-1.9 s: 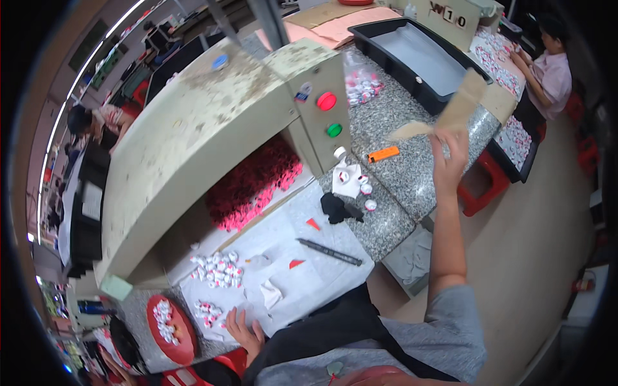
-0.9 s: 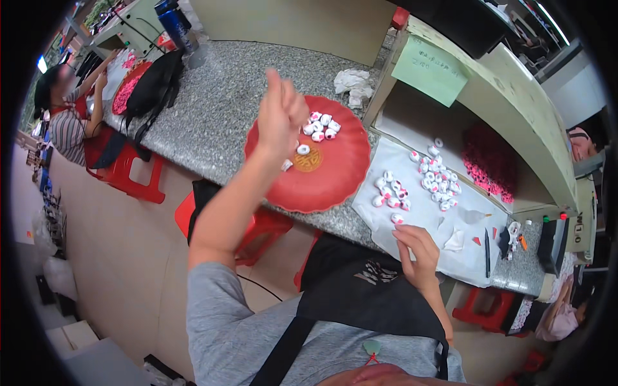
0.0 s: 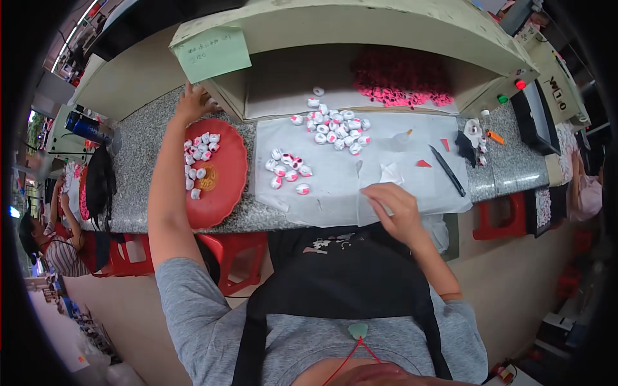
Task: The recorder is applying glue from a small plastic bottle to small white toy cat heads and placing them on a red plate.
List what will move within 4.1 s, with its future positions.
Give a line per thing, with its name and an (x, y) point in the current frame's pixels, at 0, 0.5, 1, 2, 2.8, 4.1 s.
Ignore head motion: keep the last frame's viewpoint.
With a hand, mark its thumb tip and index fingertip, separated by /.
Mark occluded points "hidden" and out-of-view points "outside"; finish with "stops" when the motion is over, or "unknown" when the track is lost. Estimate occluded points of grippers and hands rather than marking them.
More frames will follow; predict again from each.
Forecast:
small plastic glue bottle with orange nozzle: (399, 142) (405, 142) (409, 143) (384, 190) (388, 191) (406, 165)
white toy cat head with pink bow: (319, 92) (319, 92) (319, 93) (345, 171) (347, 173) (333, 164)
left hand: (213, 109)/(208, 88) (301, 104)/(306, 96) (321, 100)/(321, 92) (344, 181)/(336, 160) (346, 181)/(340, 163) (335, 176)/(328, 155)
right hand: (372, 203)/(366, 195) (407, 153)/(419, 130) (404, 151)/(407, 130) (372, 205)/(398, 184) (373, 206)/(401, 186) (394, 170)/(415, 157)

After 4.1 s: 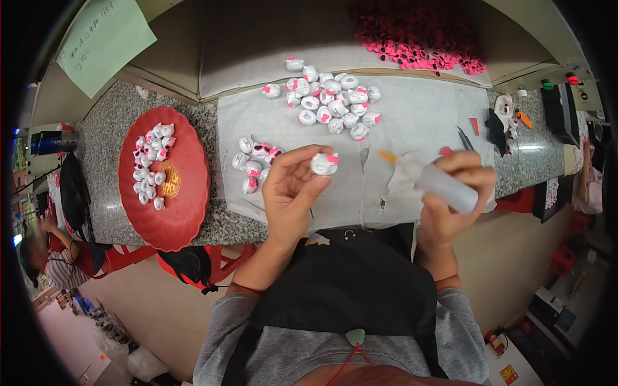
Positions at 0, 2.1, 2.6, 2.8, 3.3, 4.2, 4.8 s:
small plastic glue bottle with orange nozzle: (439, 183) (392, 169) (382, 187) (383, 186) (385, 185) (379, 188) (387, 186)
white toy cat head with pink bow: (324, 163) (335, 167) (337, 179) (346, 188) (348, 188) (341, 188) (348, 192)
left hand: (328, 182)/(316, 152) (332, 181)/(324, 158) (333, 193)/(329, 165) (339, 200)/(340, 176) (338, 200)/(342, 179) (333, 199)/(334, 175) (341, 201)/(343, 182)
right hand: (419, 187)/(454, 172) (354, 183)/(360, 174) (349, 197)/(353, 165) (348, 201)/(347, 171) (349, 202)/(348, 175) (346, 195)/(338, 169) (353, 198)/(350, 174)

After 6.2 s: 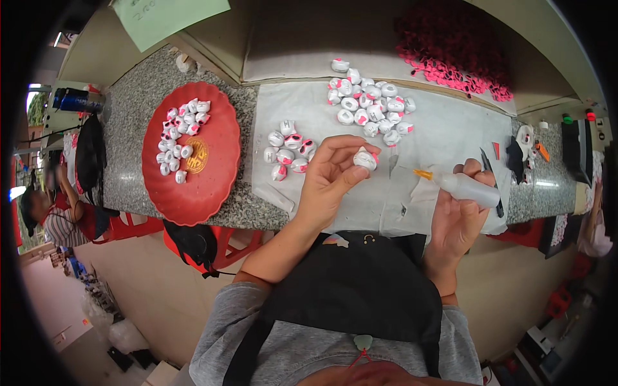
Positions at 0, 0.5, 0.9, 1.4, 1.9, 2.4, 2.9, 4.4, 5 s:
small plastic glue bottle with orange nozzle: (465, 187) (425, 227) (422, 228) (424, 227) (423, 227) (425, 228) (415, 227) (463, 151) (440, 195)
white toy cat head with pink bow: (365, 160) (368, 164) (370, 165) (371, 165) (372, 165) (371, 164) (373, 167) (359, 152) (383, 174)
tiny pink toy sunglasses: hidden hidden hidden hidden hidden hidden hidden (431, 146) (395, 195)
left hand: (365, 171)/(362, 148) (366, 178)/(360, 144) (367, 180)/(362, 147) (368, 180)/(363, 146) (370, 180)/(365, 148) (369, 180)/(364, 148) (372, 185)/(369, 156) (358, 167)/(349, 135) (376, 187)/(378, 162)
right hand: (465, 200)/(476, 179) (401, 240)/(438, 222) (397, 240)/(433, 223) (393, 243)/(436, 225) (397, 241)/(434, 226) (401, 239)/(435, 226) (389, 243)/(425, 223) (429, 153)/(434, 144) (405, 199)/(415, 190)

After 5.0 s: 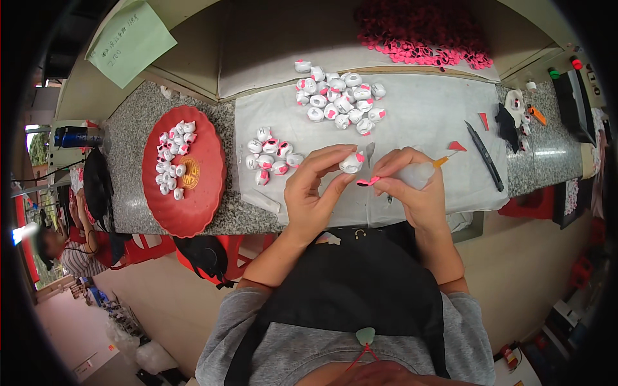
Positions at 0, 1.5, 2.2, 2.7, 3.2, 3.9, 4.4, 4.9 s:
small plastic glue bottle with orange nozzle: (416, 175) (398, 183) (399, 180) (396, 178) (394, 178) (390, 173) (393, 170) (411, 170)
white toy cat head with pink bow: (351, 162) (361, 182) (359, 179) (359, 173) (359, 172) (352, 167) (326, 155) (298, 141)
left hand: (350, 177)/(346, 152) (354, 196)/(356, 172) (355, 192)/(358, 169) (355, 186)/(356, 162) (356, 187)/(355, 163) (353, 182)/(351, 160) (330, 164)/(331, 145) (302, 74)/(312, 57)
right hand: (379, 185)/(388, 173) (363, 197)/(362, 172) (365, 192)/(364, 167) (365, 184)/(362, 159) (368, 183)/(363, 162) (364, 180)/(361, 160) (368, 174)/(364, 147) (407, 183)/(411, 154)

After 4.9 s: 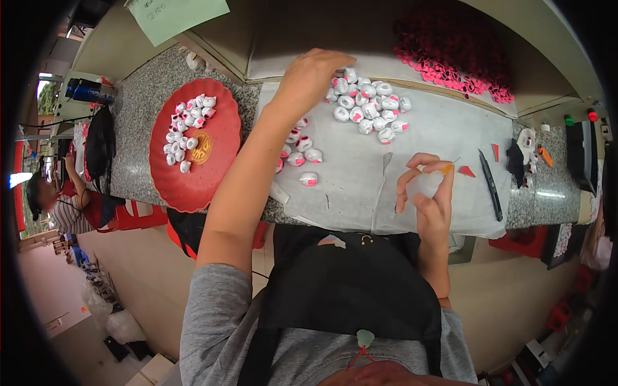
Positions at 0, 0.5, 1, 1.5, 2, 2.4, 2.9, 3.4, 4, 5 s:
small plastic glue bottle with orange nozzle: (425, 184) (461, 182) (418, 220) (408, 223) (413, 224) (411, 226) (414, 224) (411, 225) (411, 223) (397, 47)
white toy cat head with pink bow: (323, 135) (302, 120) stops
white toy cat head with pink bow: (340, 68) (354, 146) (362, 153) (363, 156) (365, 157) (366, 158) (365, 158) (368, 160) (368, 157) (353, 146)
left hand: (336, 73)/(350, 58) (354, 153)/(353, 132) (358, 167)/(355, 135) (359, 170)/(358, 139) (361, 171)/(360, 140) (363, 174)/(360, 142) (362, 173)/(359, 141) (366, 178)/(363, 146) (367, 177)/(367, 146) (353, 162)/(347, 134)
right hand: (419, 195)/(428, 169) (462, 196)/(469, 174) (394, 230)/(435, 216) (380, 235)/(423, 221) (386, 235)/(425, 224) (384, 238)/(425, 226) (382, 238)/(424, 220) (381, 240)/(421, 222) (382, 237)/(420, 218) (397, 51)/(395, 35)

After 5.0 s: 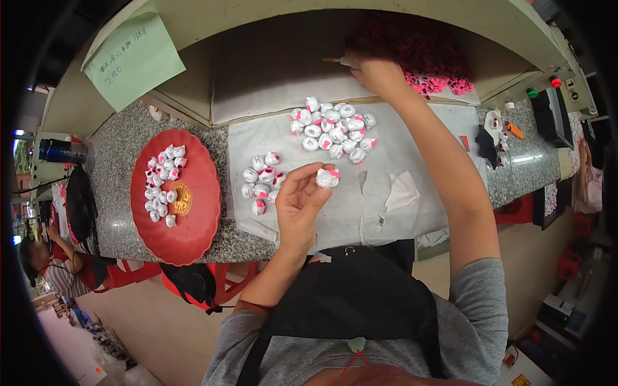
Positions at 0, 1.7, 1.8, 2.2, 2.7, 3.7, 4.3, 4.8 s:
small plastic glue bottle with orange nozzle: (351, 63) (389, 188) (390, 188) (408, 201) (398, 199) (394, 205) stops
white toy cat head with pink bow: (327, 178) (348, 193) (349, 193) (345, 189) (353, 199) (361, 208) (360, 202) (357, 209)
left hand: (329, 191)/(319, 165) (347, 207)/(338, 175) (348, 207)/(340, 175) (343, 203)/(338, 178) (351, 213)/(351, 190) (353, 219)/(355, 200) (355, 216)/(354, 193) (355, 220)/(354, 201)
right hand: (352, 66)/(348, 51) (361, 184)/(361, 180) (362, 185)/(362, 180) (377, 201)/(382, 197) (366, 205)/(371, 198) (364, 218)/(360, 194) (366, 212)/(359, 189) (364, 215)/(359, 196)

